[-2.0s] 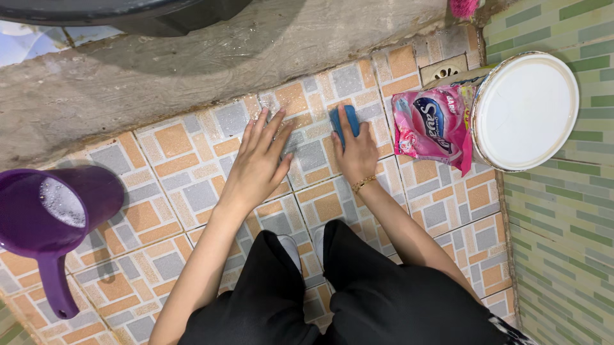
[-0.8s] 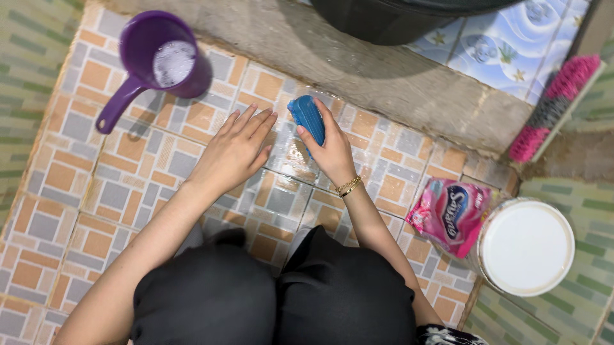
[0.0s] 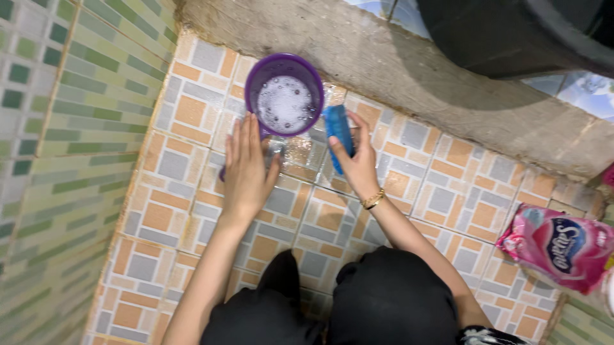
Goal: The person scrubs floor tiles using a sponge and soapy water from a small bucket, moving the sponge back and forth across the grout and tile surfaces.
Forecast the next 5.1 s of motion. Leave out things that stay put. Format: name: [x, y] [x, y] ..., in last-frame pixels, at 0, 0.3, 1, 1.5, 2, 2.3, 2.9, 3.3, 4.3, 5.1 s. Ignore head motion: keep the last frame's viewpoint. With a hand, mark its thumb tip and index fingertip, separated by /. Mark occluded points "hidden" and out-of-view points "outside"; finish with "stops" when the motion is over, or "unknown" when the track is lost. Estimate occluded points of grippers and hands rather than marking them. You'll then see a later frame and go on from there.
blue scrub brush: [338, 137] [338, 137] [397, 158] [452, 205] [457, 250] [465, 269] [469, 286] [481, 282] [469, 286] [469, 286]
purple plastic water dipper: [284, 96] [284, 98] [349, 114] [436, 195] [483, 266] [492, 287] [503, 304] [499, 294] [551, 331] [551, 331]
white lidded paint bucket: [609, 292] [609, 292] [609, 292] [609, 292] [609, 292] [609, 292] [609, 292] [609, 292] [595, 287] outside
pink detergent pouch: [558, 245] [558, 245] [558, 245] [558, 245] [558, 245] [558, 245] [558, 245] [558, 245] [536, 249] [563, 238]
left hand: [278, 154]/[250, 116] [264, 143]/[247, 127] [323, 157]/[316, 146] [397, 224]/[391, 204] [442, 284]/[436, 261] [453, 304]/[449, 278] [464, 311]/[457, 291] [462, 297]/[454, 271] [572, 324]/[613, 289] [594, 307]/outside
right hand: [331, 138]/[349, 111] [327, 134]/[345, 112] [392, 158]/[419, 142] [450, 226]/[496, 211] [472, 285]/[508, 277] [485, 312]/[510, 305] [497, 331]/[506, 327] [506, 324]/[510, 320] [602, 343]/[589, 323] outside/[610, 310]

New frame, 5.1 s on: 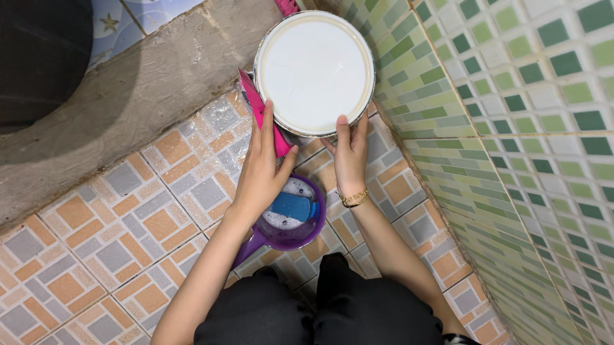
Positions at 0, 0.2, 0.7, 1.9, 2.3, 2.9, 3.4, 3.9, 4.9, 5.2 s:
blue scrub brush: [293, 206] [293, 206] [291, 196] [330, 184] [330, 189] [384, 181] [327, 175] [363, 192] [310, 213] [336, 208]
purple plastic water dipper: [289, 212] [289, 212] [289, 212] [324, 203] [340, 186] [348, 176] [339, 189] [320, 181] [302, 199] [282, 201]
white lidded paint bucket: [314, 75] [312, 75] [313, 105] stops
pink detergent pouch: [262, 113] [261, 118] [269, 131] stops
left hand: [297, 150]/[266, 100] [296, 154]/[264, 104] [267, 196]/[236, 154] [309, 231]/[290, 219] [323, 218]/[301, 204] [337, 212]/[312, 203] [330, 226]/[303, 219] [315, 222]/[289, 208] [303, 240]/[276, 233] [286, 240]/[258, 231]
right hand: [344, 119]/[356, 103] [350, 122]/[365, 108] [291, 189]/[290, 180] [328, 201]/[325, 183] [331, 189]/[327, 178] [386, 206]/[391, 186] [329, 197]/[326, 183] [375, 207]/[370, 192] [313, 219]/[306, 210] [340, 225]/[335, 213]

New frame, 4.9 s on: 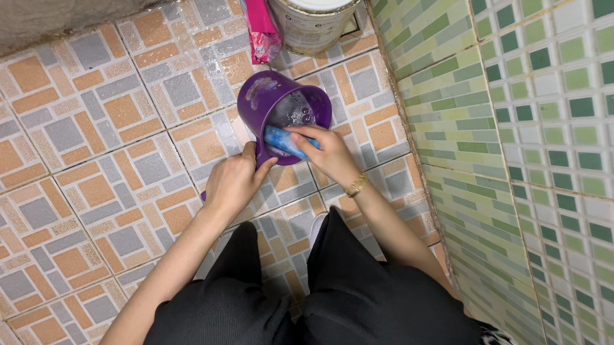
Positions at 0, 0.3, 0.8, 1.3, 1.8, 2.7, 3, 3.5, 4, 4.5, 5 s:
blue scrub brush: [290, 142] [316, 136] [243, 113] [257, 151] [221, 124] [226, 132] [197, 134] [172, 141] [235, 125] [289, 133] [337, 106]
purple plastic water dipper: [284, 116] [263, 109] [234, 119] [220, 127] [216, 130] [190, 134] [173, 151] [144, 165] [128, 174] stops
left hand: [277, 162]/[251, 153] [259, 156]/[232, 144] [234, 168]/[210, 164] [223, 176]/[198, 172] [217, 181]/[193, 176] [191, 176]/[186, 180] [178, 193]/[184, 203] [148, 203]/[123, 197] [202, 181]/[193, 160] [266, 164]/[266, 147] [314, 155]/[310, 139]
right hand: [291, 138]/[286, 130] [318, 144]/[315, 130] [242, 137]/[238, 118] [260, 157]/[255, 147] [220, 148]/[212, 129] [246, 121]/[234, 117] [217, 128]/[209, 122] [190, 134]/[184, 128] [251, 126]/[245, 116] [290, 153]/[289, 127] [328, 121]/[331, 94]

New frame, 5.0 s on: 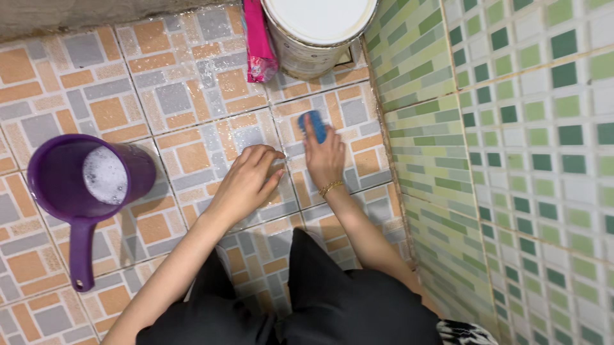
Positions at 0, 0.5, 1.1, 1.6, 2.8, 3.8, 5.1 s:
blue scrub brush: [313, 127] [317, 126] [329, 113] [318, 105] [320, 97] [317, 110] [283, 145]
left hand: [282, 174]/[280, 158] [294, 155]/[290, 135] [285, 146]/[281, 124] [275, 143]/[272, 120] [260, 143]/[256, 125] [256, 147]/[254, 128] [261, 154]/[258, 134]
right hand: [304, 140]/[307, 115] [310, 139]/[310, 112] [319, 126]/[321, 99] [309, 120]/[312, 91] [308, 110]/[315, 80] [307, 122]/[312, 94] [281, 161]/[270, 136]

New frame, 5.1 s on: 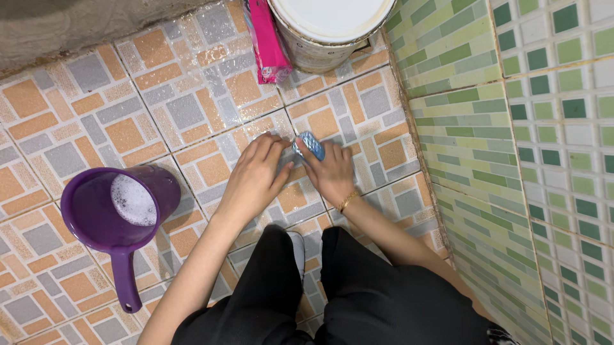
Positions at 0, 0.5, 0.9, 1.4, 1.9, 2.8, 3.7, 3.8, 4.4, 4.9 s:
blue scrub brush: [309, 148] [314, 147] [352, 131] [360, 133] [365, 139] [338, 152] [350, 138] [336, 147] [347, 131] [342, 121]
left hand: [291, 167]/[286, 145] [295, 169]/[289, 145] [310, 170]/[305, 148] [309, 170]/[305, 148] [310, 168]/[304, 147] [318, 168]/[313, 145] [323, 161]/[322, 139] [324, 159]/[325, 137] [330, 144]/[331, 119] [331, 131]/[329, 101]
right hand: [307, 163]/[295, 141] [309, 164]/[299, 141] [340, 141]/[344, 116] [349, 142]/[356, 117] [351, 153]/[356, 127] [330, 166]/[330, 142] [340, 151]/[344, 126] [329, 160]/[331, 134] [338, 145]/[342, 117] [335, 134]/[338, 105]

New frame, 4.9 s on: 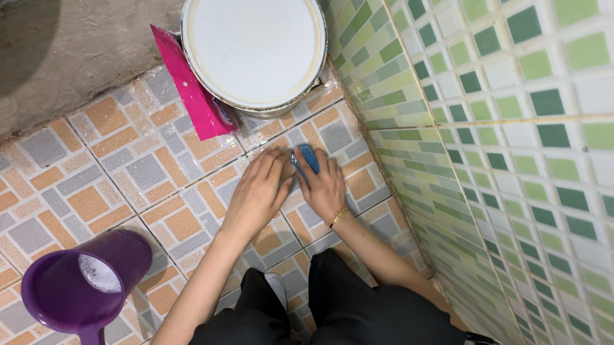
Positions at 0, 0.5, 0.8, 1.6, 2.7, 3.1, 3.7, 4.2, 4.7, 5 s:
blue scrub brush: [306, 160] [300, 144] [333, 113] [312, 154] [353, 128] [348, 114] [348, 112] [355, 128] [360, 146] [351, 127]
left hand: [290, 181]/[284, 153] [288, 180]/[283, 153] [290, 180]/[283, 152] [293, 182]/[286, 155] [300, 185]/[296, 163] [302, 186]/[298, 164] [302, 186]/[298, 164] [303, 186]/[298, 163] [303, 187]/[301, 163] [305, 188]/[303, 165]
right hand: [302, 172]/[299, 146] [296, 157]/[293, 130] [318, 128]/[322, 100] [306, 164]/[307, 139] [342, 143]/[352, 115] [337, 131]/[348, 101] [337, 131]/[347, 100] [342, 145]/[354, 117] [346, 162]/[360, 134] [339, 143]/[351, 114]

